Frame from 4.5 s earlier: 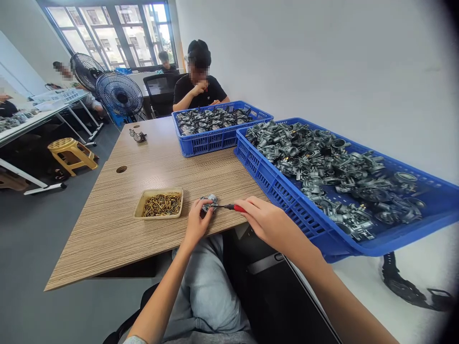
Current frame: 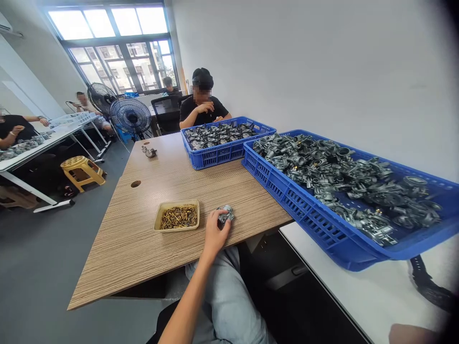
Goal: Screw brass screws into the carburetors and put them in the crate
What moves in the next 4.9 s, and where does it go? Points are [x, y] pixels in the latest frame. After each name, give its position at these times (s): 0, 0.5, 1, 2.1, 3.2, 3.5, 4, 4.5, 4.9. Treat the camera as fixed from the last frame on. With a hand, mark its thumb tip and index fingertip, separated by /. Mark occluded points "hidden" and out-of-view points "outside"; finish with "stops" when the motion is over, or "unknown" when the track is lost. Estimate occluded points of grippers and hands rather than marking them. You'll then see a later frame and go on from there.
red-handled screwdriver: hidden hidden [280, 230] [251, 217] [251, 217] [250, 219] stops

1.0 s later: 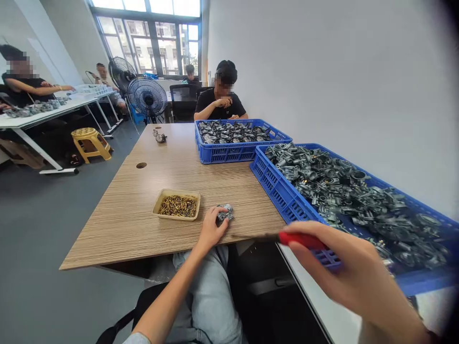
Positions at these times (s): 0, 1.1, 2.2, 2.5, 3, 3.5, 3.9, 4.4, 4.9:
red-handled screwdriver: [283, 238] [252, 219] stops
right hand: [288, 238]/[279, 226] [277, 231]/[251, 225] [256, 223]/[264, 224] [260, 229]/[255, 220] [256, 225]/[260, 218] [254, 224]/[259, 223] [258, 229]/[254, 223] [258, 229]/[254, 220] [258, 225]/[258, 217]

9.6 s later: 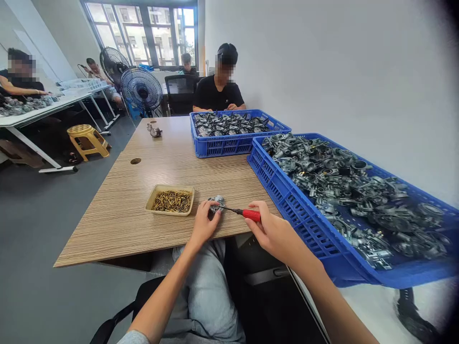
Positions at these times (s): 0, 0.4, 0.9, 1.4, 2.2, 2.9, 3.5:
left hand: [219, 211]/[220, 205] [218, 211]/[220, 205] [219, 211]/[220, 205] [218, 210]/[219, 205] [218, 210]/[215, 196] stops

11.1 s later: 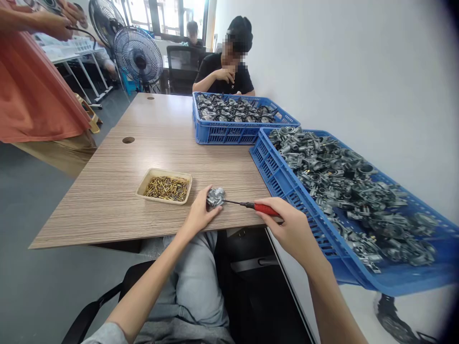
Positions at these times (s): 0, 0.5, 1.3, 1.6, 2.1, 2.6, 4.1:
red-handled screwdriver: [255, 206] [252, 205] [251, 206] [250, 207] [248, 208] [248, 206] [242, 210]
right hand: [261, 210]/[254, 204] [257, 210]/[252, 204] [256, 210]/[252, 203] [252, 210]/[253, 208] [254, 212]/[260, 213] [256, 210]/[260, 211] [247, 219]/[246, 210]

